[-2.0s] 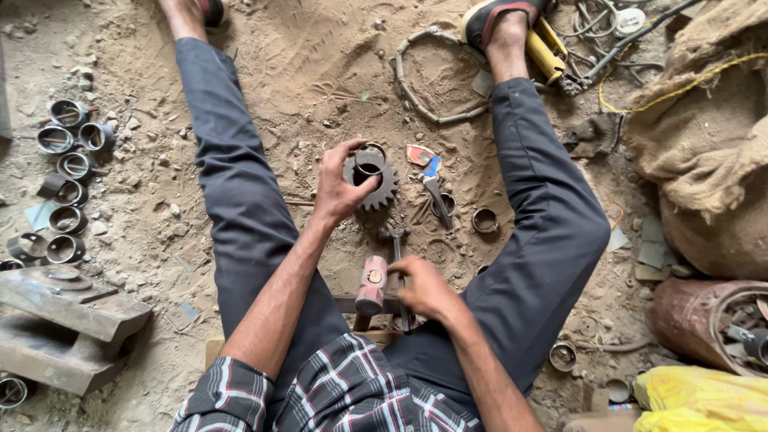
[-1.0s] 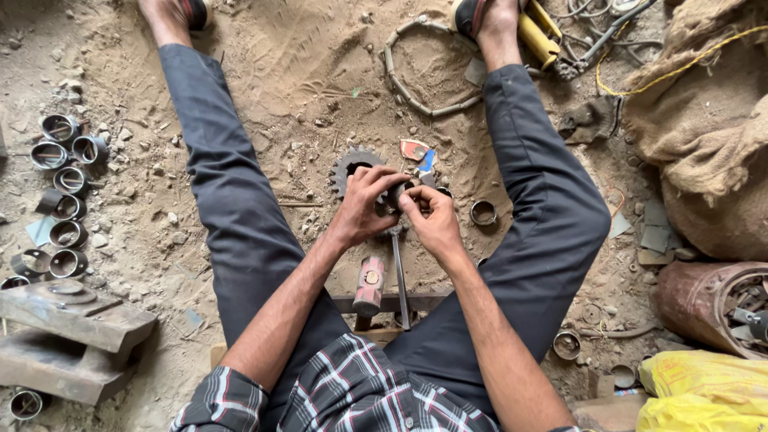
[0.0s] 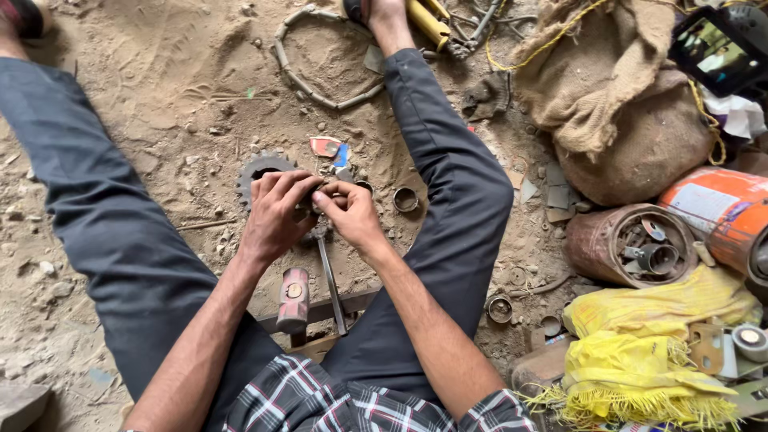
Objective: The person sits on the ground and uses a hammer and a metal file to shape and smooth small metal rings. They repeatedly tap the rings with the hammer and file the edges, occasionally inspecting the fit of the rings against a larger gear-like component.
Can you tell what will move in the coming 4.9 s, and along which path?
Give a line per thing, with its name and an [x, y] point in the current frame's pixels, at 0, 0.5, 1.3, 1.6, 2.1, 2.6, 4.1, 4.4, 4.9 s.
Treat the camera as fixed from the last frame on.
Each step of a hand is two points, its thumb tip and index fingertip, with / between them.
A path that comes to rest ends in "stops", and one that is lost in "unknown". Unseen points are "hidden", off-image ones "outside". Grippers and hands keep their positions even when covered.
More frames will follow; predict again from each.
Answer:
small metal ring: [314, 198] [310, 200] [312, 194] [311, 197] [308, 200] [311, 199] [269, 176] [267, 181] [281, 188]
flat metal file: [346, 176] [346, 176] [346, 176] [346, 176] [346, 176] [346, 176] [346, 176] [345, 189] [331, 190]
left hand: [313, 217]/[317, 179] [308, 215]/[313, 180] [302, 214]/[309, 178] [306, 214]/[312, 177] [303, 218]/[314, 179] [302, 215]/[314, 180] [262, 173]/[270, 158] [271, 182]/[265, 158] [293, 203]/[284, 166]
right hand: [317, 196]/[316, 197] [312, 197]/[312, 200] [324, 191]/[320, 198] [314, 200]/[311, 200] [315, 199]/[317, 201] [319, 200]/[320, 201] [343, 209]/[360, 180] [363, 200]/[364, 183] [344, 195]/[346, 173]

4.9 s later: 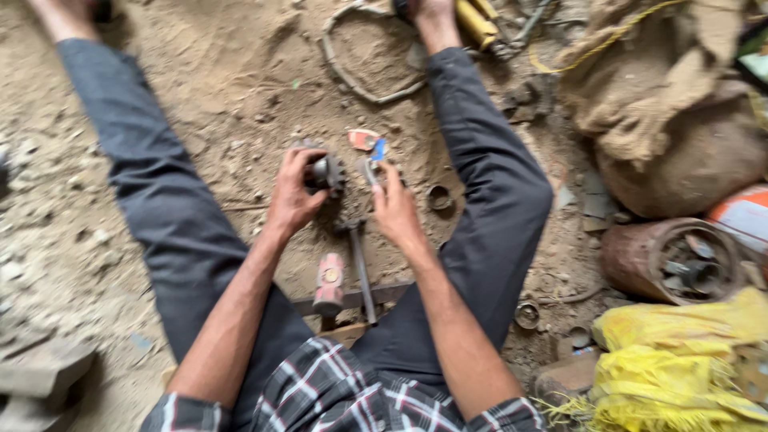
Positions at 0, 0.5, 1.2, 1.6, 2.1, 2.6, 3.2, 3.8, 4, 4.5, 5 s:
small metal ring: [318, 173] [322, 176] [320, 172] [317, 171] [322, 172] [324, 173] [327, 172] [338, 180] [339, 182] [334, 174] [325, 174]
flat metal file: [374, 178] [348, 188] [359, 156] [343, 173] [351, 178] [354, 173] [352, 177] [356, 182] [360, 185] [364, 179] [357, 174]
left hand: [328, 189]/[324, 152] [332, 189]/[319, 162] [333, 188]/[321, 159] [332, 187]/[319, 159] [330, 192]/[322, 155] [336, 187]/[327, 156] [337, 185]/[329, 156] [346, 192]/[337, 162] [346, 197]/[336, 170] [342, 195]/[328, 156] [341, 186]/[327, 161]
right hand: [377, 186]/[381, 165] [364, 203]/[353, 185] [367, 172]/[358, 153] [366, 184]/[342, 170] [366, 194]/[346, 183] [371, 194]/[346, 170] [370, 192]/[352, 177] [379, 201]/[358, 184] [378, 202]/[362, 188] [377, 201]/[356, 182] [373, 188]/[351, 171]

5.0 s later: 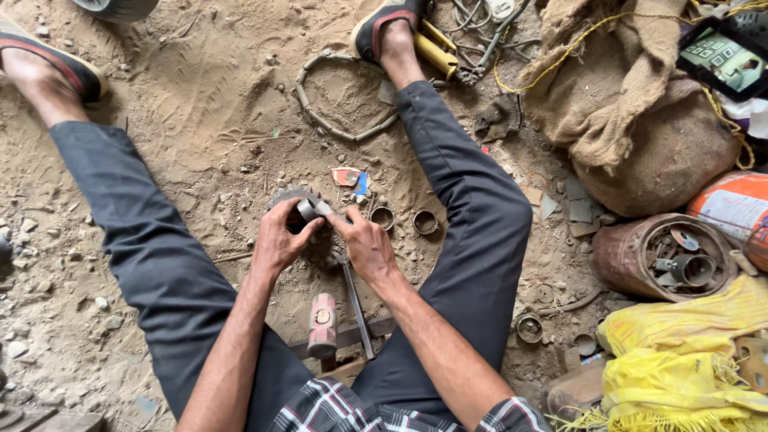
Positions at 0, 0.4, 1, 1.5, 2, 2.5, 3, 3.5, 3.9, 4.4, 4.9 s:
right hand: [351, 221]/[327, 207] [349, 227]/[326, 215] [346, 232]/[318, 216] [345, 226]/[338, 207] [346, 238]/[328, 225] [346, 229]/[326, 216] [346, 230]/[323, 216] [358, 229]/[333, 213] [360, 223]/[338, 209] stops

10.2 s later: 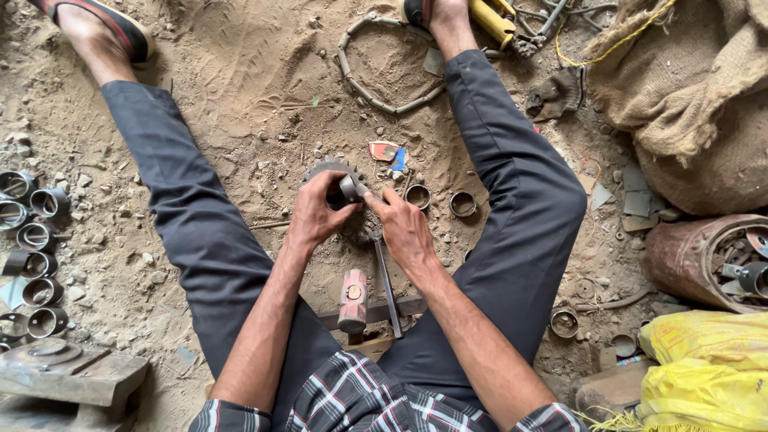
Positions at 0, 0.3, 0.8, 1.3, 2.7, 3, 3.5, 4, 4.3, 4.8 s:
small metal ring: [344, 188] [343, 187] [343, 194] [342, 186] [335, 192] [329, 190] [330, 189] [329, 189] [333, 192] [355, 208]
flat metal file: [365, 193] [366, 190] [365, 190] [365, 192] [351, 184] [377, 200] [363, 209] [355, 199] [355, 191] [407, 183]
left hand: [356, 203]/[345, 177] [357, 205]/[341, 171] [361, 209]/[338, 174] [351, 195]/[342, 170] [345, 210]/[325, 180] [344, 209]/[322, 178] [345, 201]/[319, 180] [344, 205]/[319, 180] [344, 207]/[322, 178] [368, 229]/[357, 191]
right hand: [389, 203]/[369, 189] [394, 202]/[368, 187] [388, 201]/[370, 189] [391, 203]/[367, 190] [370, 202]/[357, 186] [381, 210]/[376, 190] [369, 219]/[362, 204] [364, 212]/[356, 193] [365, 204]/[359, 182] [391, 195]/[394, 195]

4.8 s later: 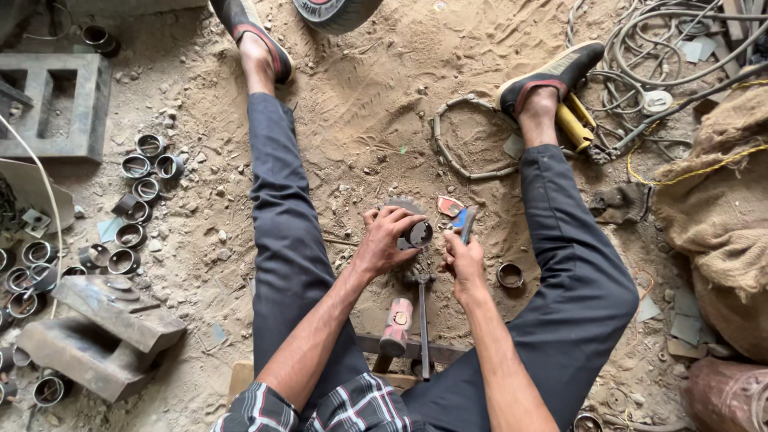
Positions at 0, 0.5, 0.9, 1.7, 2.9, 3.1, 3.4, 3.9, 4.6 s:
small metal ring: [416, 232] [422, 235] [424, 234] [429, 229] [427, 220] [425, 218] [409, 215] stops
flat metal file: [467, 226] [462, 226] [458, 229] [446, 221] [445, 221] [448, 223] [438, 227] [443, 226] [424, 228]
left hand: [421, 253]/[423, 218] [426, 254]/[430, 219] [419, 256]/[427, 219] [431, 249]/[441, 213] [431, 241]/[431, 204] [432, 239]/[429, 201] [410, 227]/[416, 200] stops
right hand: [450, 231]/[451, 233] [439, 233]/[442, 235] [438, 230]/[442, 241] [443, 228]/[445, 238] [436, 227]/[434, 238] [441, 224]/[434, 237] [441, 235]/[441, 226] [442, 236]/[445, 219] [429, 241]/[426, 225]

